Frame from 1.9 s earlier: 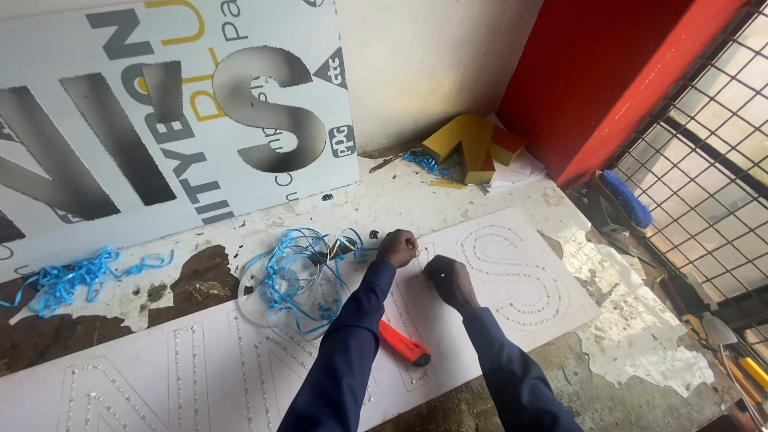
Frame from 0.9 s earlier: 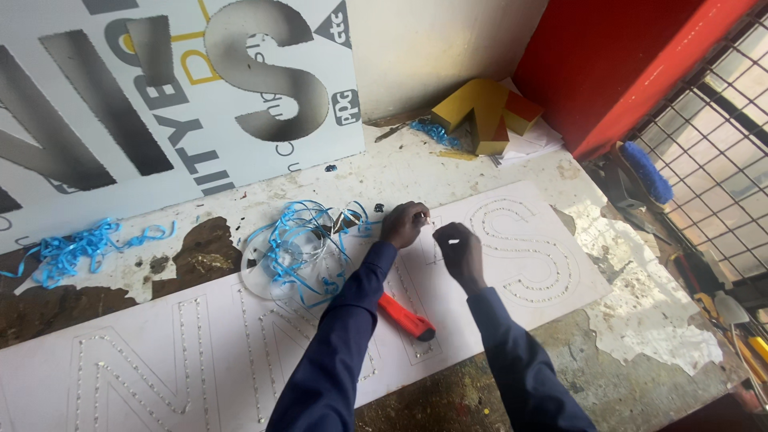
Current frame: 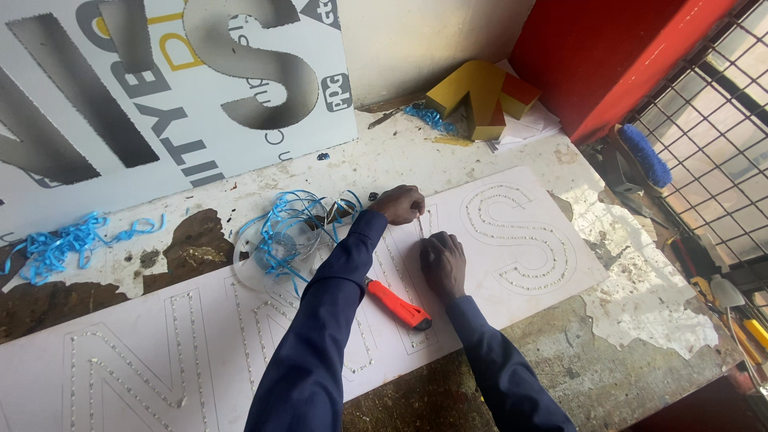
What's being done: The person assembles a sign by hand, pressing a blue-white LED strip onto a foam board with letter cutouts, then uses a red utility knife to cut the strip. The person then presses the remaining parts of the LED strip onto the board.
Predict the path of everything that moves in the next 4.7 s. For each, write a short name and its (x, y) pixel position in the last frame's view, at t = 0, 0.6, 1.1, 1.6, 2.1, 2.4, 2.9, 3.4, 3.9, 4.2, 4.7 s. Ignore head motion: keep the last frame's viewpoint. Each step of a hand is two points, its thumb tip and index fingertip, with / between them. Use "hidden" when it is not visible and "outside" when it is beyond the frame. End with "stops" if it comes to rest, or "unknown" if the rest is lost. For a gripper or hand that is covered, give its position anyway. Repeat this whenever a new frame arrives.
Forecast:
short piece of LED strip: (421, 224) (419, 224) (420, 224) (419, 224) (420, 227) (418, 216) (424, 228) (436, 243) (443, 251) hidden hidden
left hand: (418, 215)/(419, 216) (417, 213)/(420, 214) (417, 210)/(422, 213) (416, 211)/(421, 213) (418, 212)/(420, 210) (415, 214)/(418, 209) (420, 222)/(426, 207) (432, 247)/(430, 239) (437, 252)/(436, 247) (438, 248)/(437, 243) (441, 248)/(434, 240)
right hand: (423, 247)/(423, 246) (423, 247)/(424, 247) (422, 247)/(424, 247) (421, 246)/(423, 248) (426, 268)/(423, 259) (435, 243)/(418, 225) (442, 275)/(429, 255) (449, 264)/(449, 247) (446, 269)/(445, 250) (439, 266)/(440, 257) (441, 265)/(440, 250)

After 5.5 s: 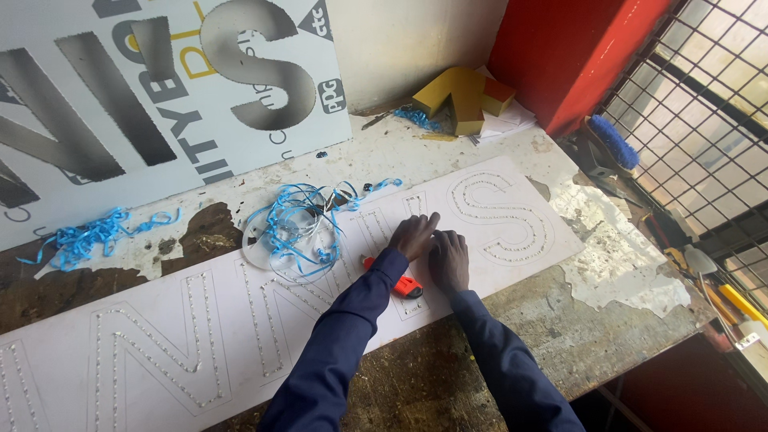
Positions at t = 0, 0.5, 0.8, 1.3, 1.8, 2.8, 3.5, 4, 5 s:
short piece of LED strip: (433, 230) (429, 220) (418, 206) (416, 194) (413, 192) (427, 193) (428, 198) (426, 197) (418, 208)
left hand: (432, 237)/(433, 222) (423, 228)/(430, 211) (414, 204)/(421, 191) (406, 198)/(407, 198) (404, 201)/(408, 200) (415, 201)/(414, 201) stops
right hand: (435, 248)/(433, 235) (431, 237)/(431, 221) (424, 214)/(419, 213) (438, 180)/(432, 174) (434, 168)/(433, 165) (447, 185)/(443, 182) (438, 197)/(438, 198) (438, 195)/(436, 192) (424, 224)/(420, 221)

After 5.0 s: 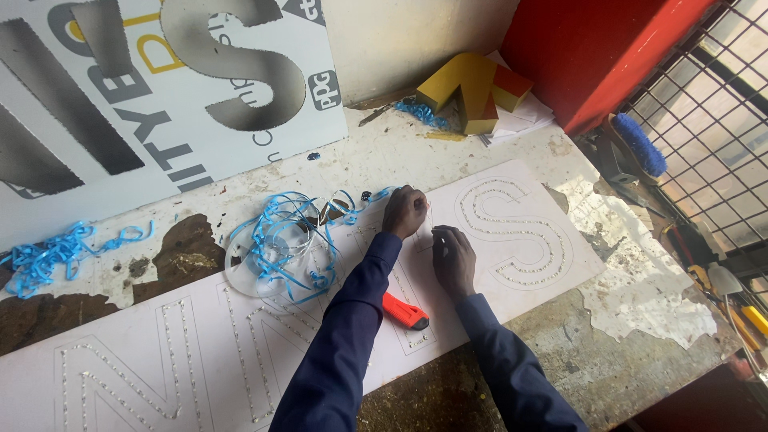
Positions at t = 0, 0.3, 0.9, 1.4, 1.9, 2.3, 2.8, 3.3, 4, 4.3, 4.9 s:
left hand: (424, 206)/(423, 206) (424, 204)/(423, 206) (425, 204)/(422, 205) (427, 205)/(426, 201) (415, 217)/(426, 207) (420, 230)/(425, 209) (408, 216)/(420, 208) (412, 218)/(418, 215) (415, 225)/(416, 220) (410, 225)/(416, 214) (413, 227)/(420, 211)
right hand: (438, 237)/(433, 234) (429, 242)/(426, 242) (428, 245)/(425, 245) (433, 269)/(415, 245) (442, 236)/(439, 208) (436, 224)/(425, 203) (438, 230)/(432, 200) (440, 231)/(429, 205) (437, 236)/(430, 209) (436, 234)/(432, 206) (439, 226)/(435, 192)

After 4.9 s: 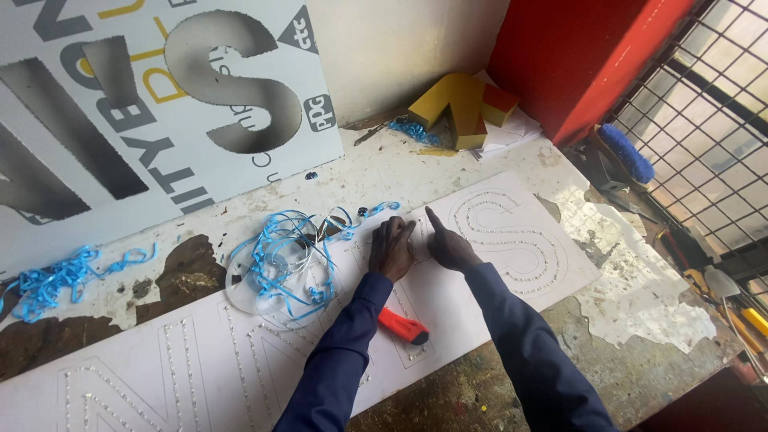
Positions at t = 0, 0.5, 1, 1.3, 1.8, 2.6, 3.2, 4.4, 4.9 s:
short piece of LED strip: (422, 228) (423, 235) (424, 256) (419, 257) (414, 249) (415, 252) (421, 236) (414, 247) (414, 247)
left hand: (407, 243)/(414, 228) (416, 243)/(414, 217) (417, 262)/(421, 247) (417, 252)/(418, 236) (414, 246)/(417, 233) (409, 245)/(416, 235) stops
right hand: (433, 241)/(428, 209) (435, 243)/(422, 227) (440, 272)/(427, 259) (426, 257)/(434, 260) (421, 258)/(425, 255) (421, 262)/(420, 254) (439, 242)/(436, 234) (428, 259)/(426, 260) (431, 261)/(426, 260)

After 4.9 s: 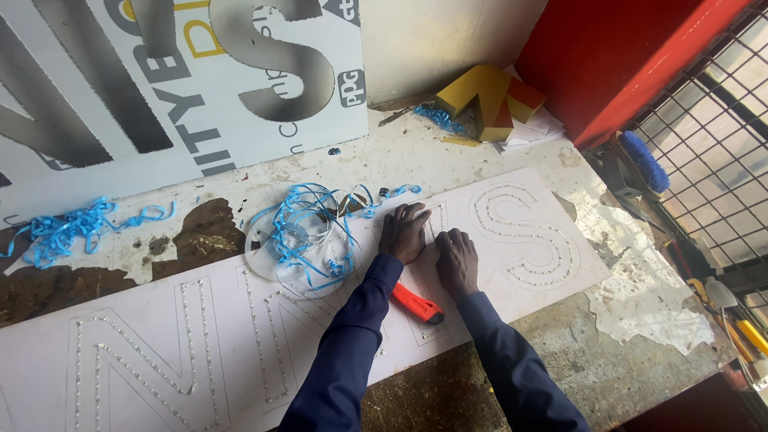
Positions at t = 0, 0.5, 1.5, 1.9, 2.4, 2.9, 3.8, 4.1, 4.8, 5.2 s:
red utility knife: (416, 304) (416, 304) (416, 304) (416, 304) (416, 304) (416, 304) (416, 304) (409, 300) (433, 246) (429, 256)
left hand: (420, 229)/(430, 214) (419, 228)/(430, 214) (431, 226)/(434, 212) (434, 253)/(439, 236) (434, 262)/(439, 243) (434, 262)/(439, 243) (434, 253)/(431, 257) (422, 250)/(426, 244) (351, 279)/(323, 244) (331, 266)/(322, 251)
right hand: (445, 245)/(440, 244) (451, 270)/(436, 251) (448, 259)/(434, 236) (462, 253)/(443, 237) (452, 233)/(439, 208) (450, 232)/(440, 207) (442, 258)/(441, 241) (401, 307)/(400, 283) (431, 256)/(437, 244) (434, 262)/(433, 255)

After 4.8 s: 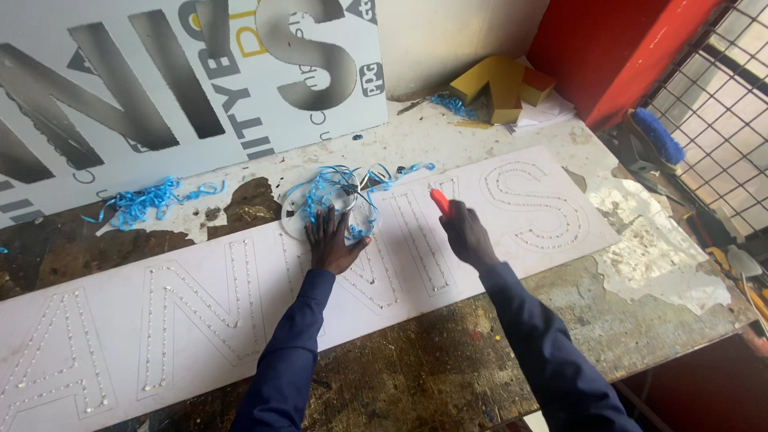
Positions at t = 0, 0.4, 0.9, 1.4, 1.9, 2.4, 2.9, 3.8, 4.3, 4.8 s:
red utility knife: (442, 203) (439, 215) (483, 225) (437, 166) (431, 147) (424, 147) stops
clear reel with tangled blue-white strip: (330, 206) (330, 202) (343, 200) (392, 112) (405, 129) stops
left hand: (371, 239)/(347, 210) (355, 230)/(346, 217) (364, 225)/(358, 216) (351, 101)/(358, 107) (393, 190)/(402, 188) (397, 208)/(406, 199) (413, 209)/(404, 193) stops
right hand: (441, 216)/(448, 208) (445, 224)/(445, 219) (493, 221)/(478, 224) (439, 168)/(436, 161) (433, 155)/(436, 135) (430, 211)/(427, 193) (429, 210)/(445, 188) (477, 196)/(493, 182) (489, 193)/(483, 181) (499, 211)/(505, 192)

